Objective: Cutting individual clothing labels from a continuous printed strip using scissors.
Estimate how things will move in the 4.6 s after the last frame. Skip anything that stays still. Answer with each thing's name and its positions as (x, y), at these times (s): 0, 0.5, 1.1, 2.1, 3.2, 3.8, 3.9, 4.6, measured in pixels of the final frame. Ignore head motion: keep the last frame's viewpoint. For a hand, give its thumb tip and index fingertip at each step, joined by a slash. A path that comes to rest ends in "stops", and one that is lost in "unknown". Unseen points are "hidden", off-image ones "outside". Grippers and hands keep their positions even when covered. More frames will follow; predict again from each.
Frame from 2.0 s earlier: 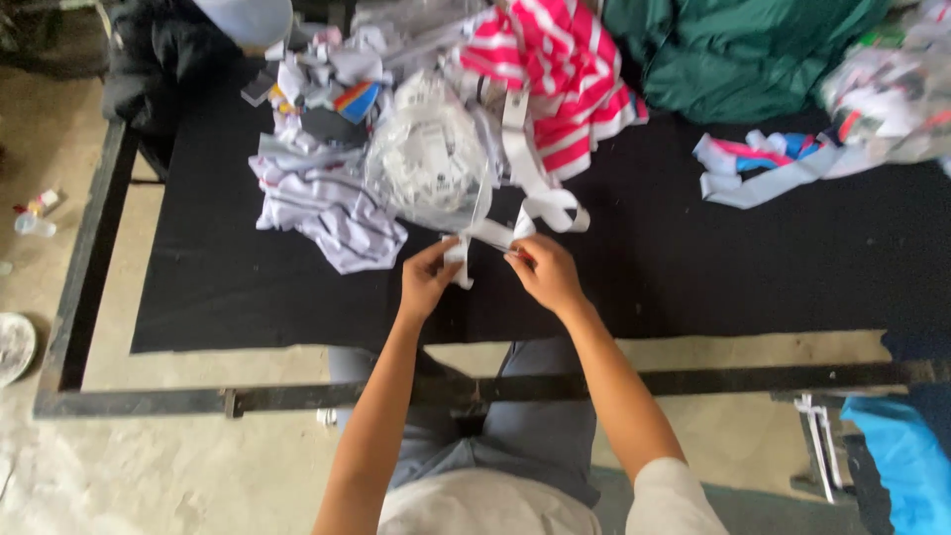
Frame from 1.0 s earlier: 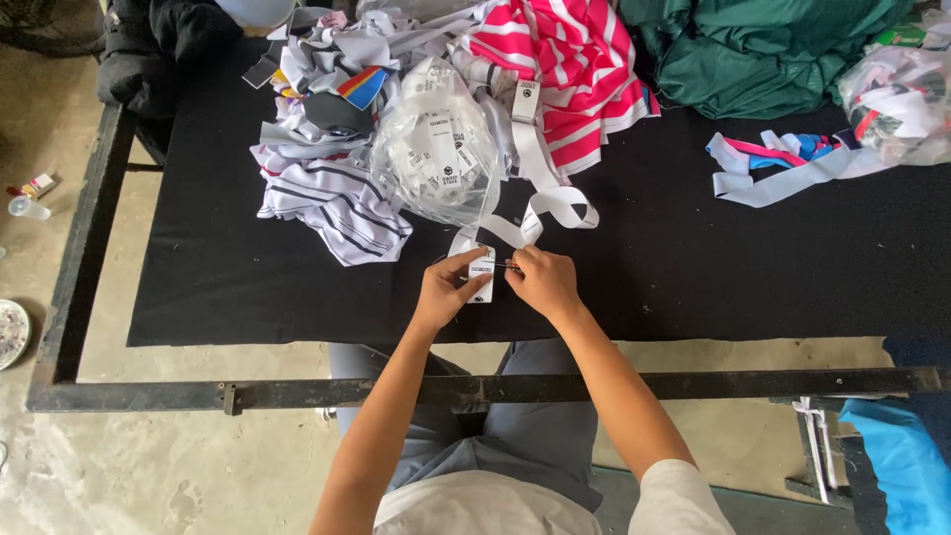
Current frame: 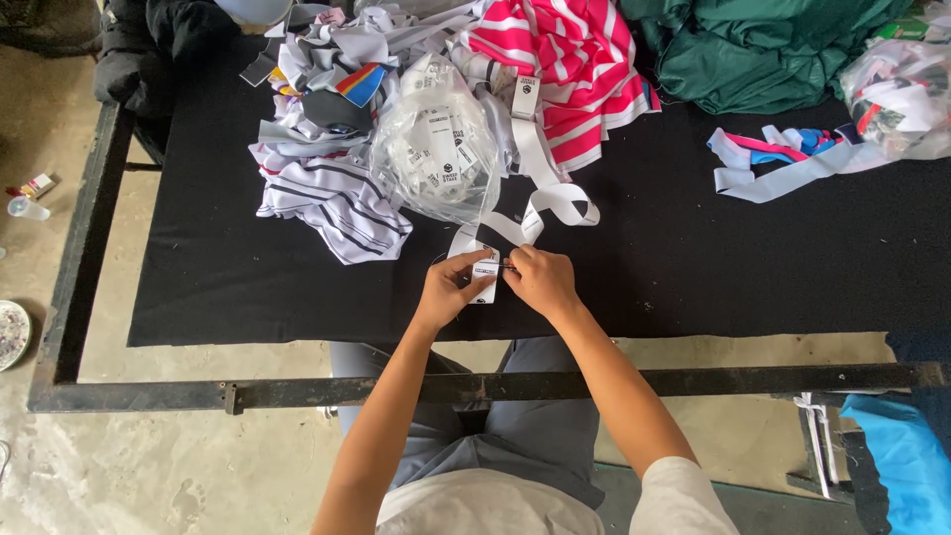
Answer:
red-handled thread snips: (507, 265) (508, 264) (507, 264) (505, 263) (507, 259) (519, 255) (523, 252) (476, 157)
single white clothing label: hidden hidden hidden hidden (485, 282) (489, 278) (492, 271) (462, 140)
left hand: (493, 282)/(492, 252) (494, 280)/(492, 250) (490, 283)/(489, 255) (493, 286)/(493, 256) (488, 283)/(485, 248) (493, 280)/(481, 245) (484, 268)/(477, 243) (470, 265)/(477, 252)
right hand: (506, 264)/(521, 273) (506, 263)/(520, 272) (506, 266)/(519, 271) (508, 269)/(515, 271) (510, 258)/(521, 267) (500, 268)/(502, 265) (503, 262)/(505, 258) (460, 167)/(476, 166)

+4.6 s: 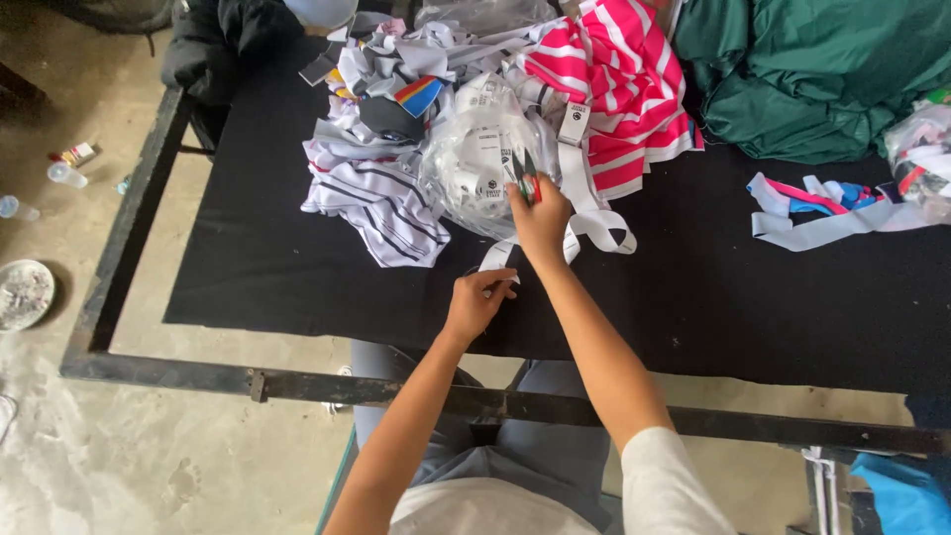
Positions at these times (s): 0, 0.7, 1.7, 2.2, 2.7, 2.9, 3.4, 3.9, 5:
red-handled thread snips: (526, 178) (555, 285) (541, 292) (533, 303) (541, 295) (537, 296) (551, 284) (529, 280) (529, 281)
single white clothing label: (513, 160) (489, 153) stops
left hand: (507, 283)/(515, 270) (550, 310)/(547, 259) (520, 296)/(518, 270) (517, 293)/(524, 290) (517, 282)/(520, 281) (515, 280)/(520, 280) (522, 285)/(518, 285) (508, 274)/(508, 270) (514, 279)/(514, 276)
right hand: (509, 186)/(524, 187) (529, 278)/(532, 283) (527, 299)/(530, 302) (525, 305)/(524, 301) (524, 297)/(524, 299) (519, 301)/(521, 303) (536, 283)/(530, 274) stops

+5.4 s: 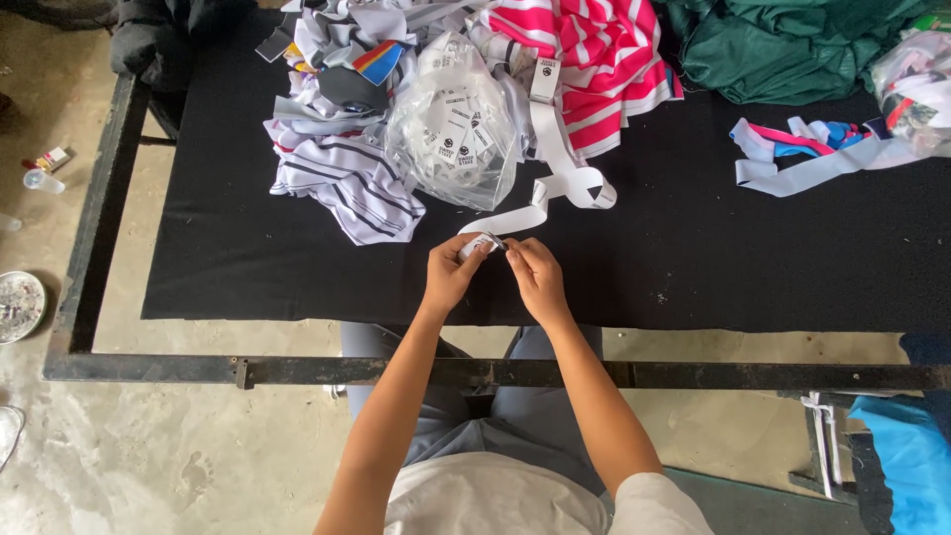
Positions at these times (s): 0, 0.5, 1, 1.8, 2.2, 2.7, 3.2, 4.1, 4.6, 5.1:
red-handled thread snips: (507, 245) (511, 243) (506, 246) (506, 246) (507, 243) (506, 246) (507, 247) (505, 246) (509, 245) (532, 256)

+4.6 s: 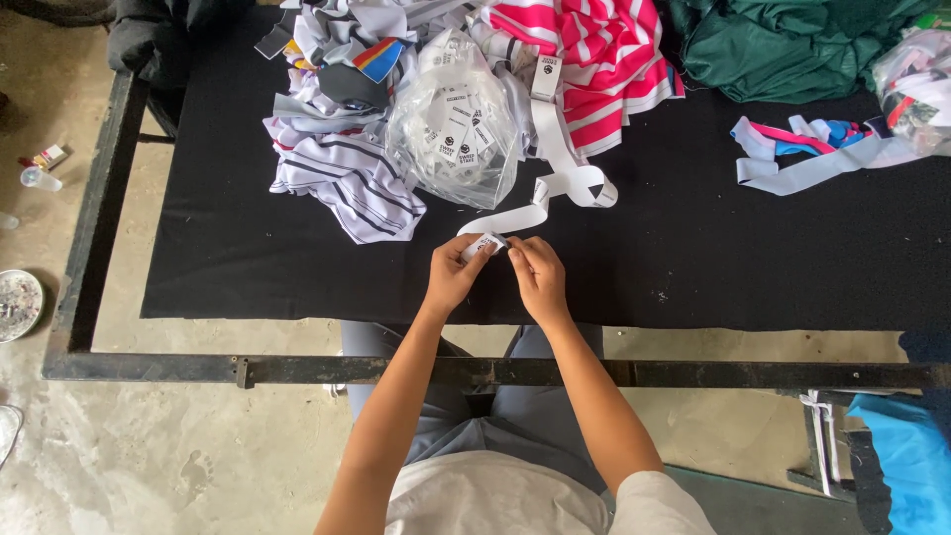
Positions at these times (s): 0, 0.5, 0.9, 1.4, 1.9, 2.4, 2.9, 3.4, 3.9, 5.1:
white printed label strip: (541, 204) (541, 203) (527, 200) (452, 251) (488, 225) (477, 221) (522, 226) (528, 242) (514, 256) (551, 232)
red-handled thread snips: (510, 244) (533, 255) (584, 234) (666, 256) (635, 240) (531, 260) (551, 239) (585, 235) (557, 246) (619, 239)
left hand: (495, 245)/(494, 245) (499, 248)/(497, 252) (478, 246)/(479, 242) (366, 229)/(383, 227) (464, 250)/(455, 229) (448, 239)/(447, 235) (520, 288)/(501, 287) (511, 277)/(505, 259) (514, 283)/(516, 249) (493, 254)/(470, 234)
right hand: (513, 249)/(504, 241) (514, 251)/(508, 243) (561, 233)/(559, 238) (640, 247)/(642, 253) (611, 239)/(610, 248) (509, 259)/(510, 266) (532, 245)/(522, 234) (563, 233)/(555, 218) (535, 245)/(522, 232) (603, 229)/(589, 217)

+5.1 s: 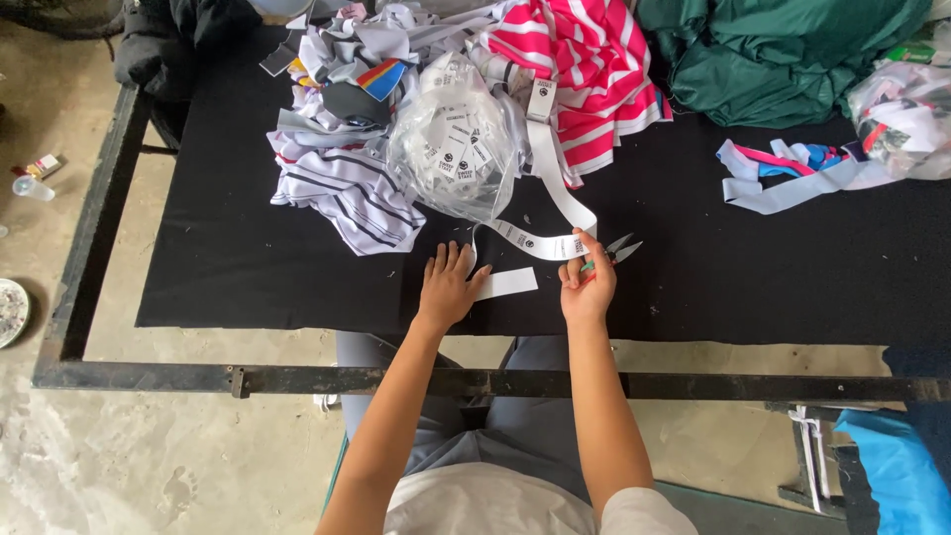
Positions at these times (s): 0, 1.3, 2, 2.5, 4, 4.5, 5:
white printed label strip: (547, 247) (550, 256) (523, 247) (528, 242) (528, 244) (521, 269) (542, 259)
red-handled thread snips: (612, 254) (509, 288) (628, 262) (644, 266) (646, 266) (646, 274) (651, 275)
left hand: (490, 267)/(467, 248) (479, 260)/(476, 265) (418, 243)/(424, 250) (423, 240)/(422, 228) (423, 245)/(425, 245) (413, 258)/(409, 272) (425, 247)/(417, 245)
right hand: (598, 244)/(583, 233) (496, 287)/(498, 250) (598, 253)/(629, 220) (614, 255)/(636, 231) (606, 254)/(621, 234) (620, 278)/(638, 234) (629, 265)/(643, 241)

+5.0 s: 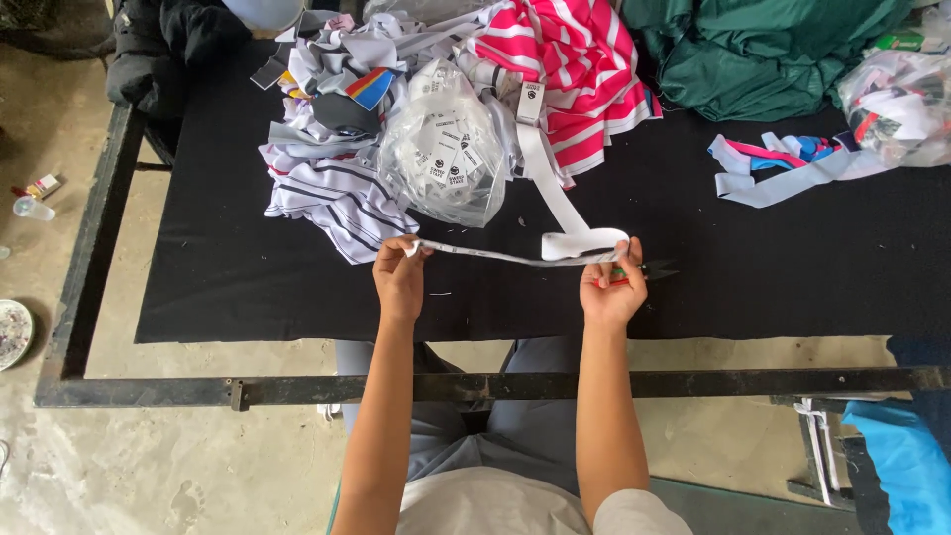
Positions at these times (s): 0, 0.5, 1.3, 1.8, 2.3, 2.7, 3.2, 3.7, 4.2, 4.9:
white printed label strip: (535, 260) (522, 242) (522, 256) (517, 261) (526, 240) (527, 250) (533, 252) (535, 250) (535, 244) (516, 247)
red-handled thread snips: (645, 272) (647, 269) (641, 267) (632, 274) (610, 259) (590, 265) (467, 321) (486, 310) (565, 266) (550, 262)
left hand: (417, 251)/(410, 250) (407, 243)/(392, 234) (422, 244)/(422, 247) (389, 239)/(402, 257) (388, 241)/(396, 240) (392, 240)/(405, 242) (459, 263)/(447, 239) (475, 279)/(457, 226) (486, 308)/(487, 246) (489, 290)/(500, 274)
right hand: (623, 262)/(636, 239) (623, 256)/(634, 227) (624, 259)/(625, 248) (603, 272)/(614, 286) (603, 248)/(599, 252) (574, 251)/(600, 227) (464, 306)/(451, 273) (474, 299)/(467, 264) (540, 264)/(553, 228) (520, 267)/(516, 238)

